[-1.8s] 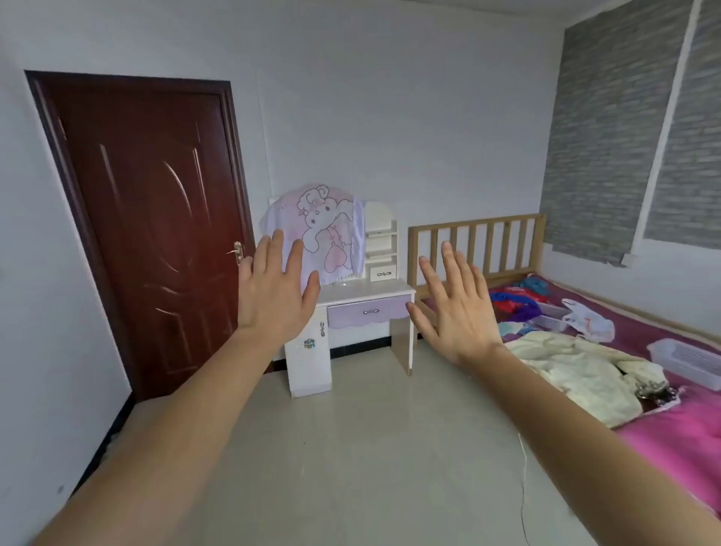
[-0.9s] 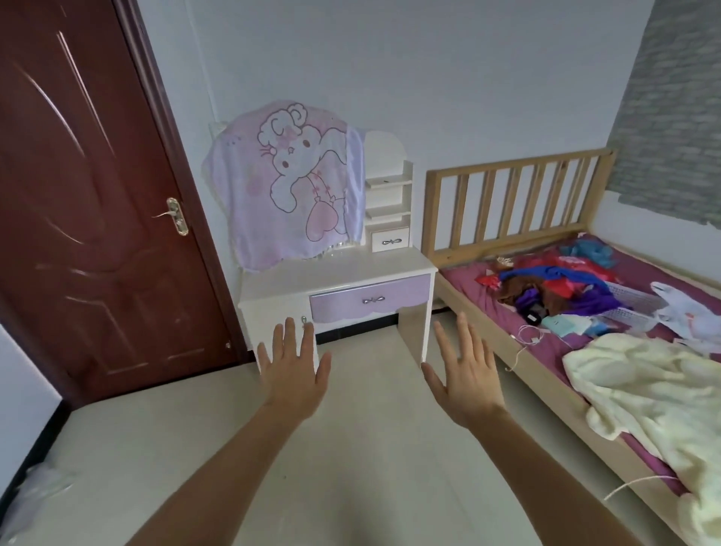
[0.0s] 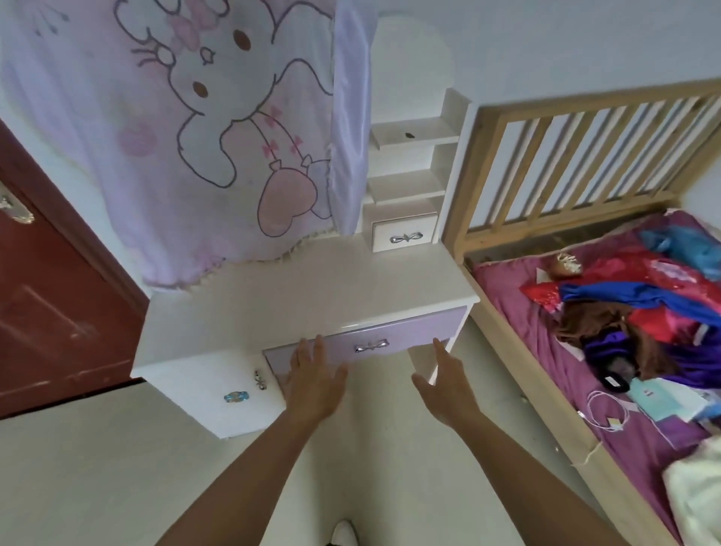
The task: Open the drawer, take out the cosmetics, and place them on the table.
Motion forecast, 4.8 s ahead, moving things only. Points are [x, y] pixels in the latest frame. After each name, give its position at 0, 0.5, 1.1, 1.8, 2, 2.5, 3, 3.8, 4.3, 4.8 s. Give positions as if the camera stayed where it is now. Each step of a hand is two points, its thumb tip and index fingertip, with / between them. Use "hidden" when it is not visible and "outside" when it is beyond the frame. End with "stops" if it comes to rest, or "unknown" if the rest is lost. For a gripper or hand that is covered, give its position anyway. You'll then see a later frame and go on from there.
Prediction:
purple-fronted wooden drawer: [367, 343] [367, 343] [385, 336] [382, 359] stops
bunch of lip gloss, white pen and concealer: hidden hidden hidden hidden hidden [354, 312] [354, 312] [348, 335] [348, 339] [356, 328]
left hand: [343, 360]/[317, 334] [355, 330]/[334, 317] [351, 347]/[339, 316] [353, 331]/[339, 312] [352, 333]/[340, 313] [353, 347]/[340, 328] [339, 364]/[334, 372] [338, 382]/[322, 375] [335, 375]/[323, 371] [337, 364]/[329, 360]
right hand: [416, 374]/[438, 337] [391, 339]/[400, 331] [377, 347]/[375, 344] [388, 382]/[387, 382] [388, 391]/[386, 390] [393, 391]/[393, 390] [402, 351]/[405, 353] [391, 356]/[416, 335] [378, 358]/[410, 332] [387, 345]/[399, 347]

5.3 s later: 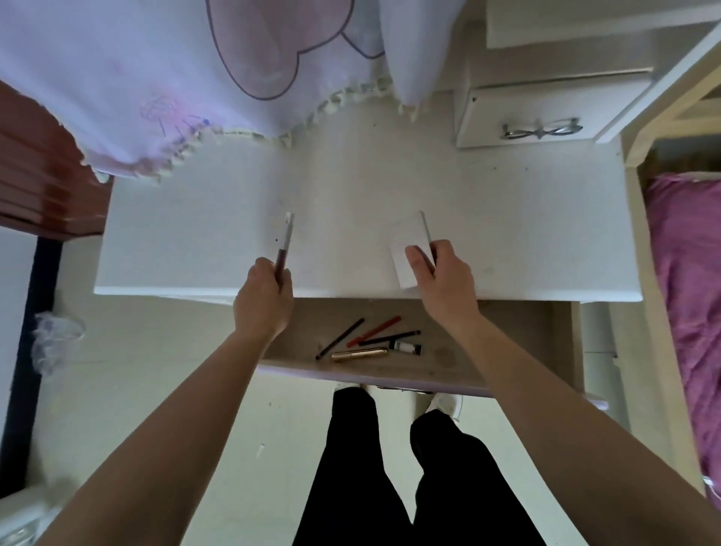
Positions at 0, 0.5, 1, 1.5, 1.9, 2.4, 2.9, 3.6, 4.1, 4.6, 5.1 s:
silver rectangular makeup compact: [411, 248] [369, 195] stops
bunch of lip gloss, white pen and concealer: [284, 245] [269, 204] stops
gold tube and thin black pencil: [357, 352] [357, 352] [357, 352] [369, 344] [350, 339] [346, 318] [253, 245] [217, 199] [229, 214] stops
bunch of red pencil, black pencil and small tube: [386, 338] [386, 338] [386, 338] [383, 334] [387, 330] [398, 334] [360, 251] [315, 218] [315, 210] stops
brown eyeshadow palette: [461, 308] [461, 308] [461, 308] [461, 308] [461, 308] [461, 308] [461, 308] [461, 308] [461, 308] [453, 314] [445, 320]
left hand: [283, 269]/[274, 278] [273, 223]/[249, 208] [331, 305]/[328, 294] [351, 344]/[358, 321] [336, 327]/[333, 318] [330, 330]/[327, 325] [251, 260]/[251, 258] [244, 228]/[224, 204] [312, 295]/[303, 268] [354, 286]/[344, 266] [397, 310]/[388, 296]
right hand: [410, 249]/[423, 260] [371, 215]/[393, 189] [378, 317]/[391, 320] [407, 353]/[391, 315] [413, 335]/[410, 321] [414, 343]/[417, 335] [364, 272]/[367, 260] [311, 239]/[324, 210] [377, 324]/[378, 319] [432, 314]/[455, 298] [447, 343]/[436, 319]

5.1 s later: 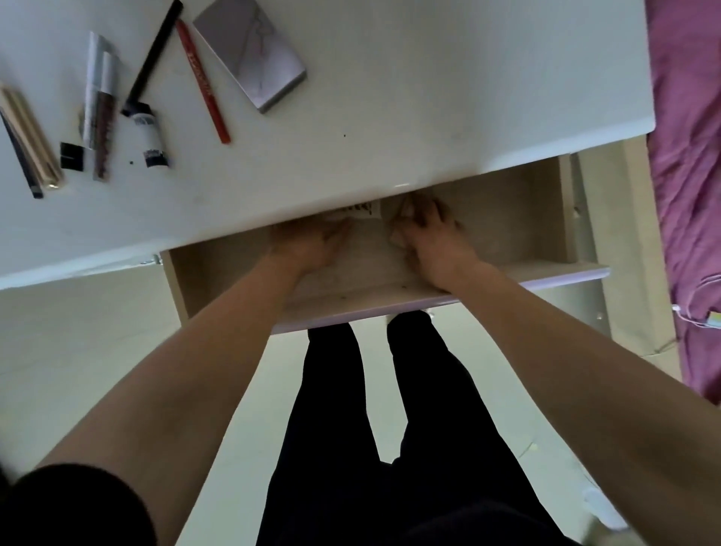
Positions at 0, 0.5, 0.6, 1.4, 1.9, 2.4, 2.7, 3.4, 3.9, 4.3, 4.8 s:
purple-fronted wooden drawer: [381, 253] [381, 253] [381, 253] [381, 253] [381, 253] [379, 272] [383, 272] [383, 277] [376, 278] stops
clear false eyelash box: [355, 211] [349, 235] [347, 244] [66, 153] outside stops
brown eyeshadow palette: [408, 220] [423, 238] [430, 241] [353, 124] [341, 117] stops
bunch of two black pencils and peach tube: hidden hidden hidden [276, 335] [276, 335] [276, 335] [276, 335] [306, 351] [312, 346] [298, 298] [227, 105]
small white tube with black ends: hidden hidden hidden hidden hidden [126, 470] [126, 470] [126, 470] [126, 470] [126, 470] [176, 332]
left hand: [346, 222]/[331, 208] [311, 265]/[333, 219] [307, 268]/[329, 229] [76, 238]/[30, 188] [291, 339]/[272, 289] [290, 372]/[301, 361] [296, 368]/[303, 356] [298, 376]/[281, 338] [308, 387]/[264, 315] [305, 393]/[270, 310] [265, 309]/[239, 287]
right hand: [416, 247]/[397, 221] [425, 255]/[416, 232] [432, 252]/[429, 217] [356, 148]/[351, 139] [355, 334]/[378, 276] [431, 351]/[409, 346] [427, 353]/[412, 350] [338, 329]/[340, 302] [331, 334]/[353, 324] [325, 297]/[344, 297] [240, 120]/[246, 85]

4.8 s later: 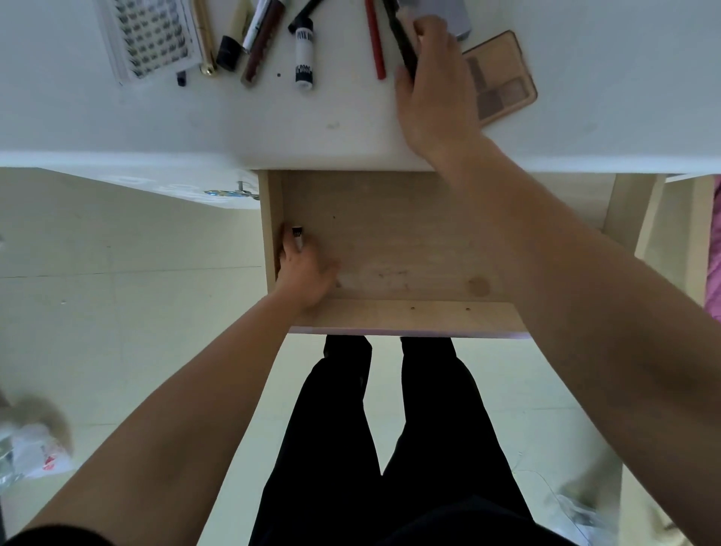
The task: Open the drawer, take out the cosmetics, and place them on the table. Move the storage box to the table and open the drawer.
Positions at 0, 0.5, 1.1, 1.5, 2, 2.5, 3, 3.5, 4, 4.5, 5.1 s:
purple-fronted wooden drawer: [451, 253] [451, 253] [451, 253] [451, 253] [456, 253] [452, 243] [458, 241] [469, 218] [471, 214] [484, 177] [492, 177]
bunch of two black pencils and peach tube: [403, 39] [390, 25] [391, 46] stops
small white tube with black ends: [299, 239] [310, 214] outside stops
left hand: [332, 259]/[308, 234] [318, 228]/[318, 223] [270, 66]/[239, 33] [378, 356]/[351, 318] [339, 335]/[337, 326] [322, 321]/[324, 309] [333, 311]/[330, 304] [361, 239]/[345, 154] [352, 242]/[337, 142] [355, 194]/[337, 126] [367, 177]/[351, 103]
right hand: [405, 58]/[418, 29] [403, 41]/[410, 18] [427, 130]/[435, 99] [443, 301]/[463, 294] [471, 328]/[454, 314] [473, 328]/[455, 311] [496, 334]/[469, 313] [481, 254]/[554, 148] [486, 260]/[542, 145] [543, 204]/[564, 144] [540, 188]/[552, 135]

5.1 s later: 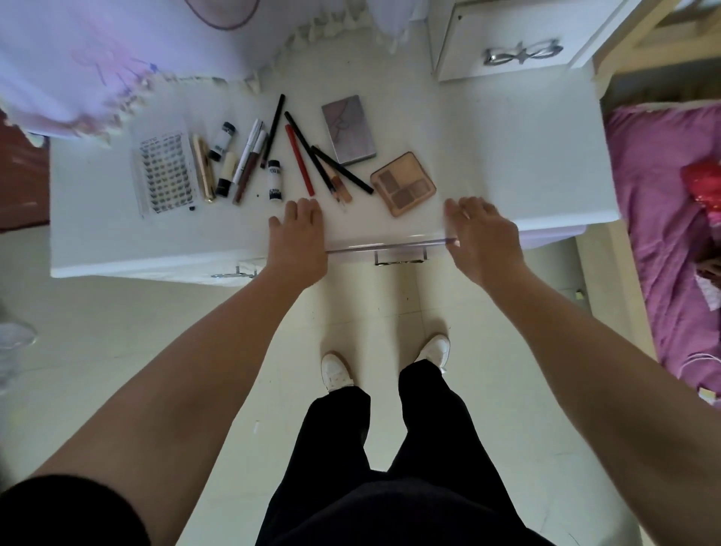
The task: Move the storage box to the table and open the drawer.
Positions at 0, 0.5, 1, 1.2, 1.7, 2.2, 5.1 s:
purple-fronted wooden drawer: [411, 247] [359, 287] stops
left hand: [326, 255]/[308, 207] outside unknown
right hand: [456, 248]/[455, 212] outside unknown

